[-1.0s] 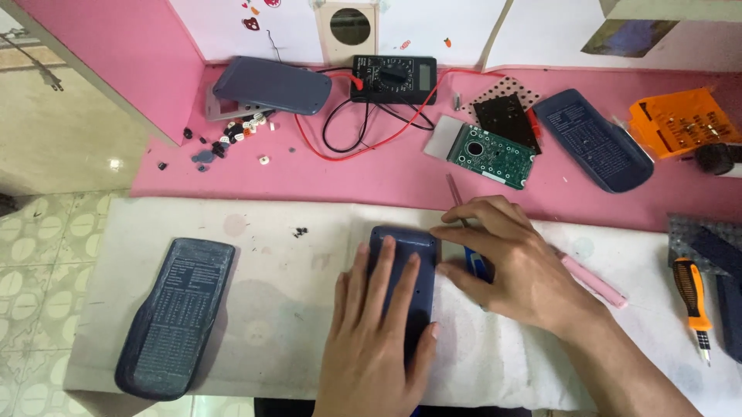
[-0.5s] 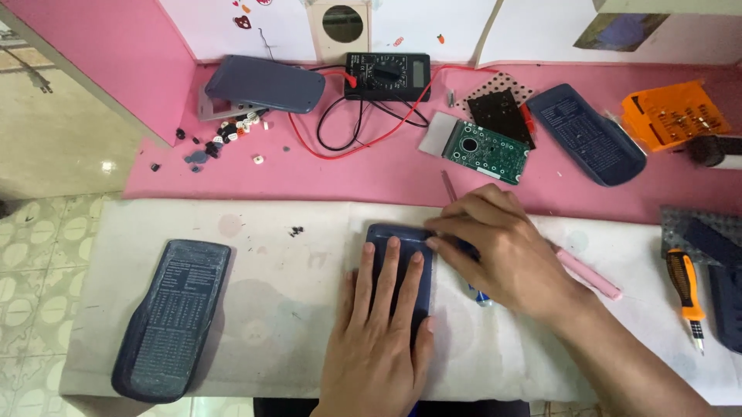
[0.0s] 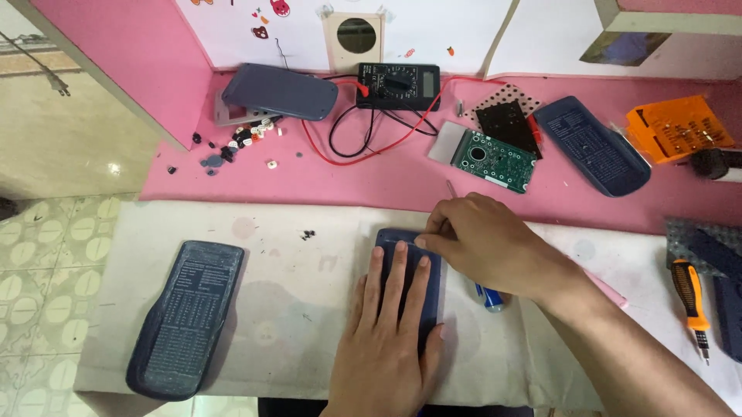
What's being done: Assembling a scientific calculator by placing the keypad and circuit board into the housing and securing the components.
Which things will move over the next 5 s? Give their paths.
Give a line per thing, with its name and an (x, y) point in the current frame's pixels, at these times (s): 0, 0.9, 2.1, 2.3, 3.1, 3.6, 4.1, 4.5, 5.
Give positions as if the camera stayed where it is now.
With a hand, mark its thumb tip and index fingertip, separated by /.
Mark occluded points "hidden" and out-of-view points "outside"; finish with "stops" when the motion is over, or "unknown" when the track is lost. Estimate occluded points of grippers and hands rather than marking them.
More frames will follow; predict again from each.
dark blue calculator body: (405, 305) (385, 278) (416, 305) stops
blue-handled screwdriver: (478, 257) (478, 257) (539, 263) (573, 218) (372, 222) stops
left hand: (442, 325)/(425, 259) (396, 314)/(423, 267) (432, 309)/(440, 270) (433, 311)/(438, 267) (433, 307)/(424, 258) stops
right hand: (421, 238)/(431, 247) (488, 234)/(461, 231) (554, 288)/(535, 270) (584, 227)/(636, 204) (371, 225)/(397, 203) (366, 228)/(392, 205) stops

